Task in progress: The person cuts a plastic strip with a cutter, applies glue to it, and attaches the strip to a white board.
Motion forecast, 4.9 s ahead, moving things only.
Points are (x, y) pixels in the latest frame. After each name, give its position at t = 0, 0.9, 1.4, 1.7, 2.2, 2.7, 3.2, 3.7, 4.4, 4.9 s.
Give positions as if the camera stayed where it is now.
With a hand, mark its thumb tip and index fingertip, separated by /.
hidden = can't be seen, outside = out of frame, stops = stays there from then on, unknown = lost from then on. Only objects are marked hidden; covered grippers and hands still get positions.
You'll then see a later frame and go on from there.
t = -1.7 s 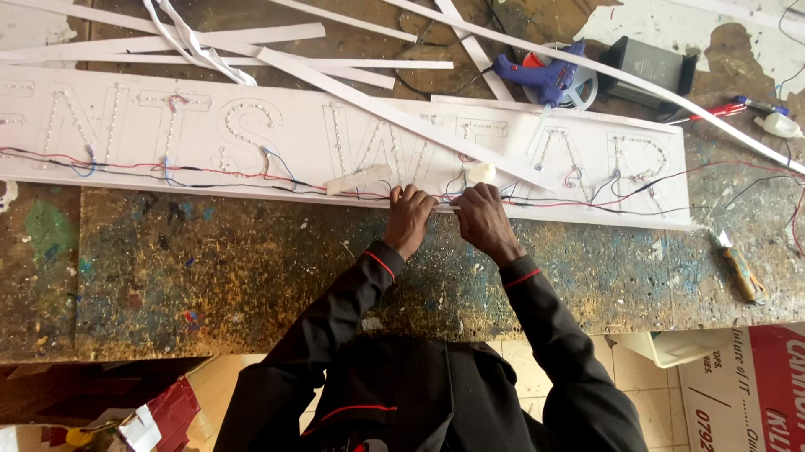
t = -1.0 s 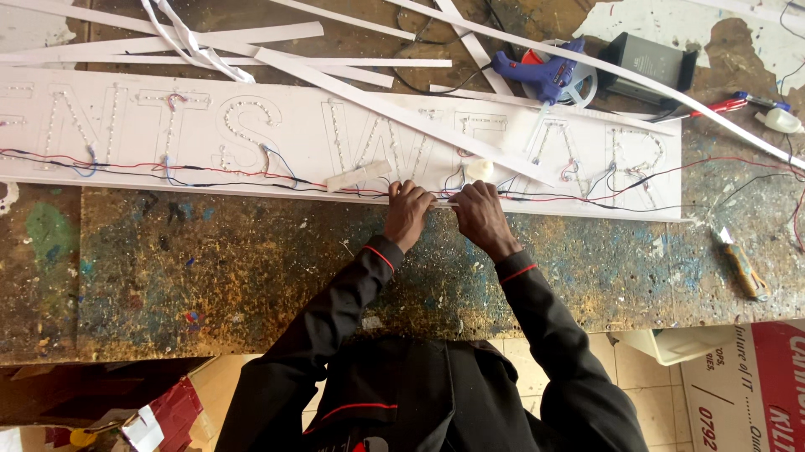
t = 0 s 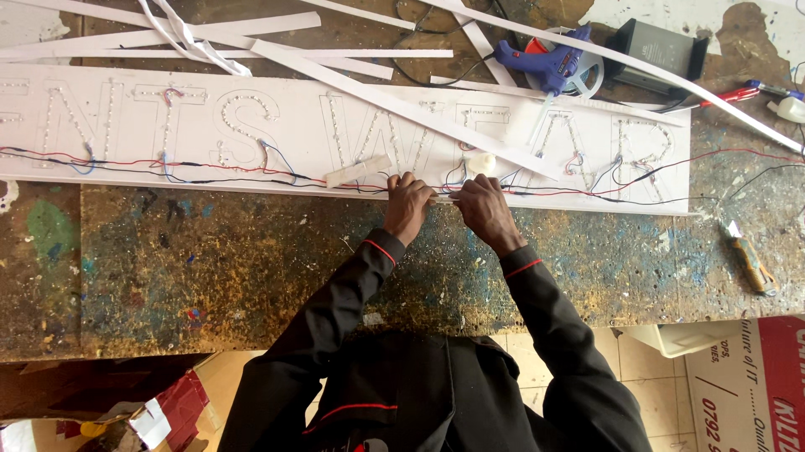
white LED sign board: (314, 141) (310, 140) (308, 144) (312, 149) (323, 174) stops
small white glue bottle: (479, 163) (479, 163) (479, 163) (479, 163) (479, 163) (479, 163) (509, 189) (475, 152) (408, 93) (411, 101)
short white plastic offcut: (357, 171) (357, 171) (357, 171) (357, 171) (357, 171) (396, 203) (461, 166) (444, 133) (319, 32) (319, 32)
wide white plastic strip: (409, 110) (409, 110) (409, 110) (409, 110) (409, 110) (409, 110) (425, 136) (418, 125) (321, 17) (321, 17)
left hand: (432, 201)/(433, 198) (376, 197)/(373, 187) (341, 202)/(334, 198) (355, 210)/(350, 206) (366, 235)/(360, 233) (391, 214)/(384, 195) (443, 172)/(446, 159) (431, 140)/(430, 133) (394, 125)/(386, 107) (351, 184)/(347, 169)
right hand: (451, 203)/(455, 204) (469, 215)/(468, 197) (496, 208)/(498, 206) (519, 206)/(520, 204) (495, 233)/(496, 229) (434, 213)/(433, 203) (505, 197)/(523, 183) (464, 163)/(476, 162) (407, 104)/(417, 92) (351, 149)/(361, 126)

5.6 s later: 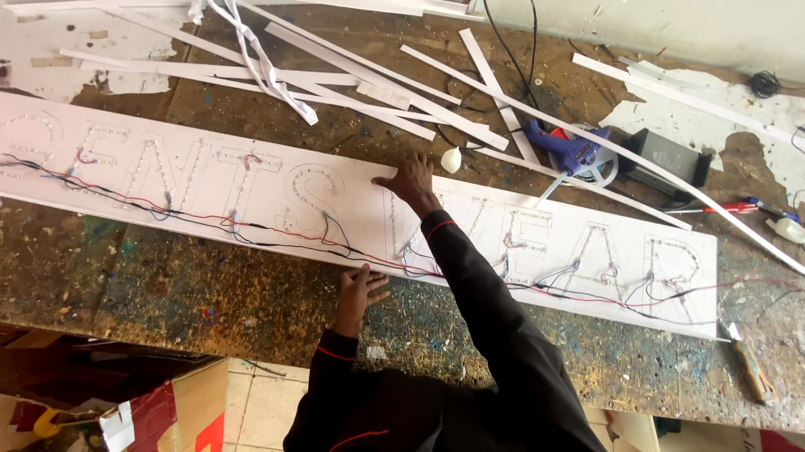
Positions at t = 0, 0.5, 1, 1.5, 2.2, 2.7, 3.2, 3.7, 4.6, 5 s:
white LED sign board: (365, 215) (366, 207) (390, 200) (445, 222) (519, 327) (508, 380) (438, 436) (476, 420) (471, 421) (453, 406)
left hand: (367, 263)/(362, 269) (368, 265)/(360, 259) (387, 255)/(374, 242) (440, 275)/(423, 260) (514, 356)/(489, 337) (469, 412)/(444, 382) outside/(354, 435) outside/(349, 444) outside outside
right hand: (375, 183)/(397, 169) (369, 174)/(399, 161) (397, 171)/(433, 156) (478, 215)/(526, 200) (607, 386)/(660, 377) outside outside outside outside outside/(545, 439)

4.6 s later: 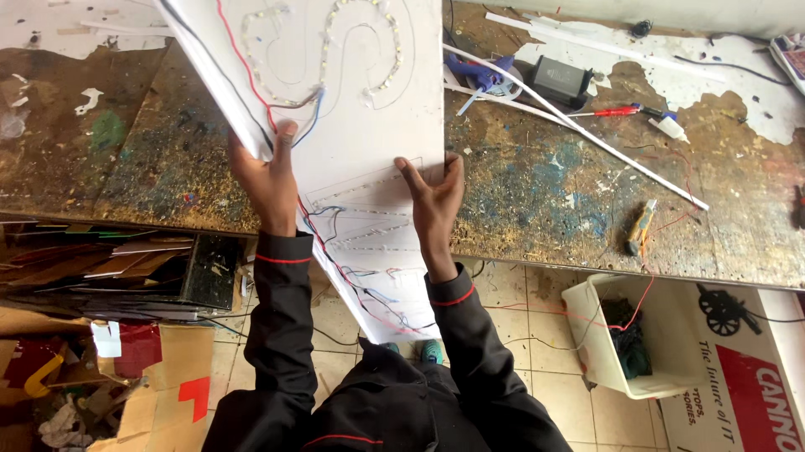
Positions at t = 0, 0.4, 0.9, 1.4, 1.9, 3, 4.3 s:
white LED sign board: (358, 148) (352, 155) (352, 190) (365, 197) (401, 168) (380, 134) (278, 170)
left hand: (291, 118)/(256, 104) (285, 130)/(249, 113) (300, 164)/(269, 151) (349, 155)/(313, 139) (417, 130)/(405, 102) (415, 116)/(418, 95) (301, 141)/(312, 129)
right hand: (398, 158)/(429, 155) (386, 171)/(415, 170) (367, 204)/(399, 199) (379, 214)/(400, 208) (403, 195)/(415, 194) (364, 175)/(355, 178) (256, 201)/(238, 211)

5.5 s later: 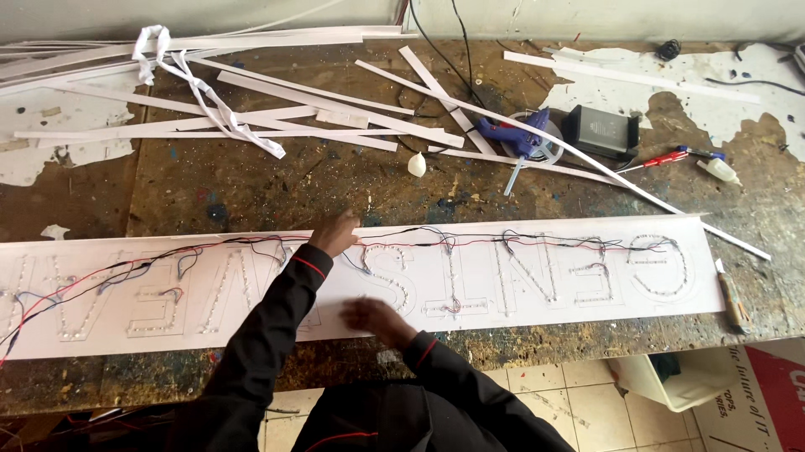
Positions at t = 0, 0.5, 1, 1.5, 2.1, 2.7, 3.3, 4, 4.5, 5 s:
white LED sign board: (333, 286) (323, 272) stops
bunch of long white plastic strips: (214, 43) (214, 43) (214, 43) (214, 43) (251, 38) (176, 56) (215, 116) (297, 141) (315, 148) (344, 152)
crumpled white film ribbon: (208, 98) (208, 98) (208, 98) (208, 98) (208, 98) (208, 98) (208, 98) (208, 98) (208, 98) (226, 129)
left hand: (360, 240)/(358, 225) (400, 228)/(386, 209) (374, 150)/(358, 137) (326, 42)/(331, 45) (301, 36)/(308, 49) (240, 101)/(267, 111) (297, 152)/(300, 159) (283, 155)/(305, 152) (277, 124)/(277, 121) (245, 119)/(257, 117)
right hand: (355, 298)/(341, 300) (397, 251)/(388, 247) (381, 170)/(377, 171) (337, 47)/(338, 52) (326, 36)/(319, 31) (279, 94)/(295, 87) (315, 160)/(333, 146) (398, 187)/(403, 168) (414, 193)/(419, 180) (374, 161)/(384, 148)

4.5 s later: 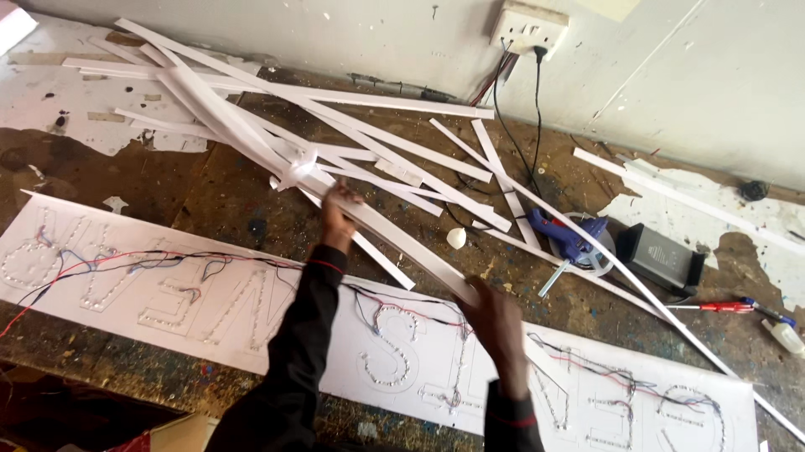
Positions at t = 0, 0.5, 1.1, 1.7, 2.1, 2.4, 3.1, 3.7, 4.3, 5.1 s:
bunch of long white plastic strips: (371, 220) (405, 220) (415, 211) (417, 246) (388, 217) (417, 231) (382, 224) (375, 233) (363, 216) (277, 233)
crumpled white film ribbon: (297, 168) (297, 172) (245, 134) (202, 147) (184, 114) stops
left hand: (343, 184)/(343, 180) (315, 166)/(327, 167) (259, 129)/(266, 125) (190, 122)/(199, 133) (349, 178)/(351, 185) (274, 143)/(282, 153) (222, 139)/(230, 147) (218, 126)/(234, 138) (270, 144)/(277, 150) (247, 169)/(255, 189)
right hand: (455, 298)/(464, 283) (424, 255)/(438, 242) (486, 291)/(499, 286) (485, 303)/(492, 298) (385, 239)/(396, 234) (445, 264)/(456, 263) (366, 237)/(375, 235) (367, 247)/(380, 249) (393, 260)/(411, 260) (438, 319)/(445, 301)

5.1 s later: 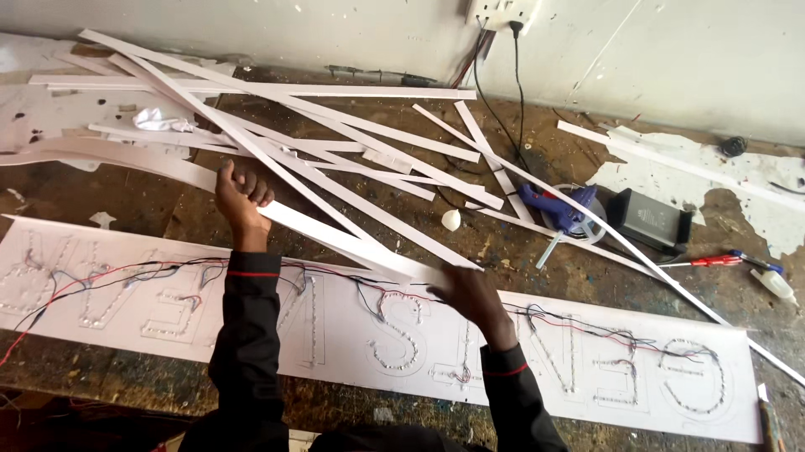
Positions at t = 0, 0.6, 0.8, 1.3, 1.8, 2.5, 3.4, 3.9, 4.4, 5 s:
white LED sign board: (346, 326) (346, 326) (346, 326) (346, 326) (346, 326) (346, 326) (346, 326) (346, 326) (350, 329) (433, 337)
small white glue bottle: (452, 220) (452, 220) (452, 220) (452, 220) (452, 220) (389, 292) (332, 340) (271, 294) (265, 273) (352, 285)
bunch of long white plastic strips: (270, 208) (280, 283) (297, 311) (313, 329) (374, 328) (373, 339) (321, 340) (278, 298) (272, 272) (357, 285)
left hand: (232, 163)/(241, 182) (283, 265)/(296, 276) (297, 296)/(311, 303) (282, 309)/(287, 311) (349, 320)/(357, 325) (368, 328)/(372, 333) (249, 358)/(251, 354) (231, 366)/(242, 365) (255, 363)/(257, 370) (344, 356)/(359, 367)
right hand: (437, 294)/(441, 276) (445, 406)/(407, 349) (446, 372)/(439, 345) (430, 359)/(427, 356) (422, 306)/(427, 308) (375, 298)/(390, 282) (330, 340)/(328, 335) (274, 298)/(270, 289) (272, 281)/(262, 267) (352, 292)/(347, 282)

